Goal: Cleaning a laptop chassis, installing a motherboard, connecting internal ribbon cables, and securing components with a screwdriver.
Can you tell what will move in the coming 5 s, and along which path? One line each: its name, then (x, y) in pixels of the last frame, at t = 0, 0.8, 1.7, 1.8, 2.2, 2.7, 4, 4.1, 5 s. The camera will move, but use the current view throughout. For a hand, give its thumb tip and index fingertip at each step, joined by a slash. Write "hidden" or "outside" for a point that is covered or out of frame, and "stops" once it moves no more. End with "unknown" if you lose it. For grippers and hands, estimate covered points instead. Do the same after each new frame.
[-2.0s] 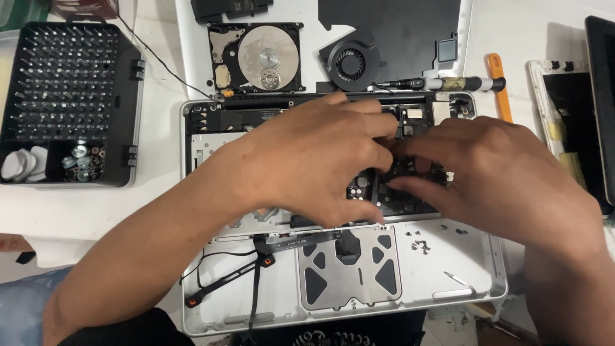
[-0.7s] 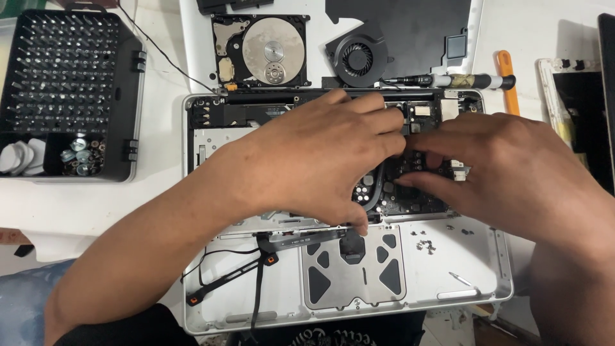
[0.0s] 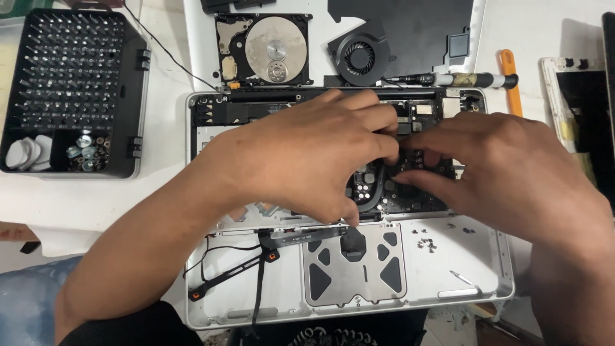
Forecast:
black laptop motherboard with heat pipe: (392, 166) (389, 162) (394, 162) (393, 161) (396, 160) (396, 162) (395, 160) (398, 159) (428, 153)
left hand: (356, 227)/(384, 171) (385, 178)/(402, 148) (337, 164)/(381, 121) (337, 163)/(382, 117) (340, 159)/(373, 111) (348, 163)/(371, 116) (345, 175)/(384, 104) (345, 174)/(387, 104) (365, 172)/(405, 112)
right hand: (407, 180)/(418, 158) (408, 180)/(412, 148) (418, 169)/(423, 128) (435, 160)/(441, 106) (441, 167)/(458, 102) (442, 160)/(443, 104) (453, 152)/(445, 89) (456, 149)/(445, 88) (478, 138)/(472, 79)

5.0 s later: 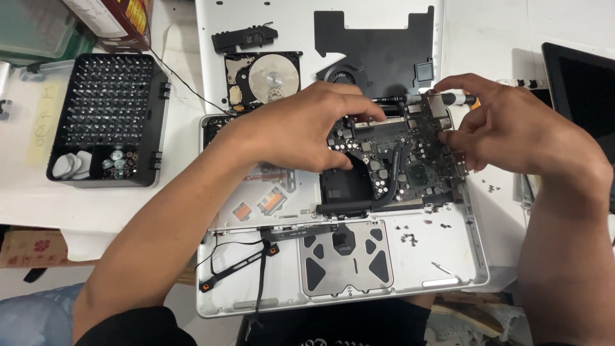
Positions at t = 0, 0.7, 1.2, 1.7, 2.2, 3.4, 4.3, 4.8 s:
black laptop motherboard with heat pipe: (404, 154) (404, 158) (403, 156) (407, 151) (420, 142) (426, 116) stops
left hand: (351, 169)/(381, 120) (337, 153)/(393, 148) (334, 161)/(399, 162) (351, 154)/(405, 149) (370, 152)/(415, 142) (376, 132)/(418, 109) (380, 118)/(419, 104) (384, 116)/(422, 106)
right hand: (444, 140)/(436, 94) (446, 146)/(439, 94) (447, 144)/(443, 98) (418, 142)/(461, 96) (426, 136)/(460, 73) (384, 197)/(433, 73) (384, 194)/(446, 78) (379, 195)/(437, 83)

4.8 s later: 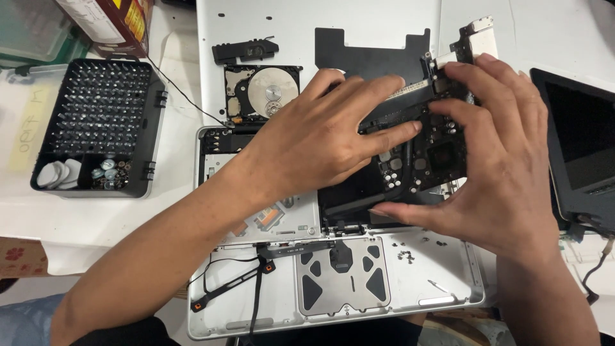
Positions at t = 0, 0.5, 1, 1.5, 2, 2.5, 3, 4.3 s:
black laptop motherboard with heat pipe: (421, 135) (419, 137) (418, 136) (417, 142) (429, 114) (428, 112) (420, 99) (417, 110)
left hand: (380, 133)/(418, 125) (376, 139)/(411, 127) (371, 141)/(408, 125) (370, 153)/(406, 134) (365, 148)/(413, 112) (363, 133)/(411, 110) (370, 121)/(410, 99) (370, 139)/(407, 112)
right hand: (375, 211)/(434, 103) (369, 219)/(429, 104) (367, 214)/(422, 106) (371, 210)/(420, 109) (380, 200)/(387, 182) (376, 197)/(382, 184) (387, 188)/(422, 146) (382, 201)/(420, 108)

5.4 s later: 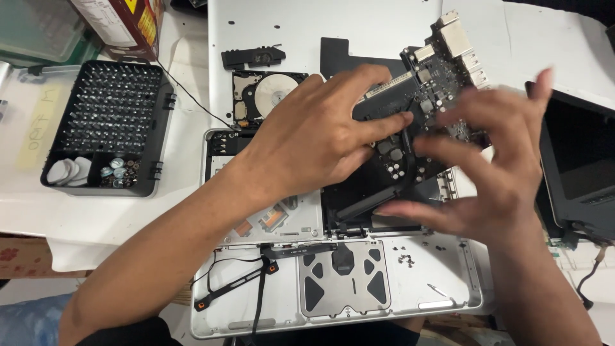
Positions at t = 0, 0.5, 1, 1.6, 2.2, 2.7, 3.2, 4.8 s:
black laptop motherboard with heat pipe: (421, 115) (427, 116) (429, 116) (434, 116) (435, 115) (433, 114) (433, 115) (415, 153)
left hand: (367, 142)/(407, 117) (371, 139)/(416, 113) (379, 135)/(425, 119) (387, 132)/(427, 118) (385, 128)/(431, 117) (391, 130)/(429, 116) (389, 136)/(432, 116) (371, 163)/(420, 157)
right hand: (382, 213)/(420, 143) (391, 200)/(401, 186) (394, 194)/(406, 187) (396, 196)/(410, 189) (395, 198)/(407, 190) (394, 200)/(406, 184) (396, 198)/(406, 187) (580, 185)/(561, 189)

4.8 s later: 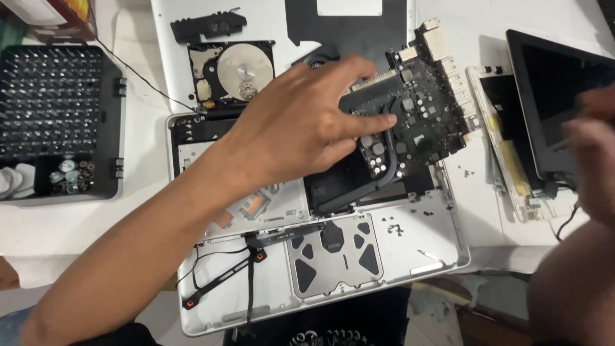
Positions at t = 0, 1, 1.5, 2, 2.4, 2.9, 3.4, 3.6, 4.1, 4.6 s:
black laptop motherboard with heat pipe: (400, 121) (340, 35) (361, 66) (379, 124) (374, 145) (384, 162) (386, 180) (384, 178) (388, 167) (382, 164)
black and silver precision screwdriver: hidden (394, 93) (471, 74) (580, 225) (551, 209) (472, 155) (458, 153) (454, 154) (459, 138) (447, 140)
left hand: (354, 135)/(405, 124) (299, 58)/(324, 35) (312, 78)/(351, 62) (335, 127)/(375, 126) (336, 149)/(368, 144) (349, 176)/(382, 157) (348, 194)/(383, 173) (347, 191)/(381, 171) (346, 185)/(381, 163) (345, 181)/(376, 160)
right hand: (561, 135)/(542, 141) (441, 107)/(423, 85) (488, 87)/(483, 69) outside/(602, 211) (592, 185)/(549, 192) (438, 164)/(442, 145) (428, 169)/(433, 152) (428, 169)/(435, 150) (434, 151)/(439, 133) (424, 151)/(431, 131)

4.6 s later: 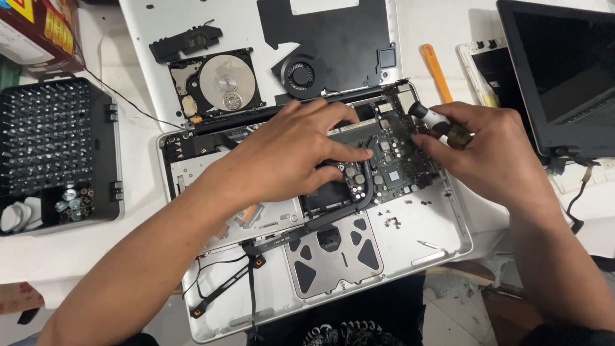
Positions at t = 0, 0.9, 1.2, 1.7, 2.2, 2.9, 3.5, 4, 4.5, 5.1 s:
black laptop motherboard with heat pipe: (376, 160) (376, 161) (377, 160) (378, 160) (377, 160) (375, 161) (385, 161) (393, 170) (394, 180) (394, 180)
black and silver precision screwdriver: (442, 127) (547, 233) (453, 219) (436, 213) (493, 212) (481, 179) (487, 184) (456, 143) (430, 150) (435, 162)
left hand: (339, 181)/(369, 157) (339, 181)/(371, 156) (341, 181)/(371, 154) (339, 180)/(371, 155) (338, 184)/(371, 155) (339, 181)/(371, 156) (347, 184)/(382, 157) (351, 191)/(390, 167) (351, 195)/(390, 175) (351, 198)/(387, 177)
right hand: (419, 141)/(425, 120) (502, 229)/(501, 214) (430, 221)/(426, 201) (423, 215)/(413, 196) (455, 199)/(451, 189) (428, 186)/(434, 175) (431, 185)/(442, 176) (434, 155)/(418, 138) (420, 162)/(397, 146) (441, 164)/(397, 151)

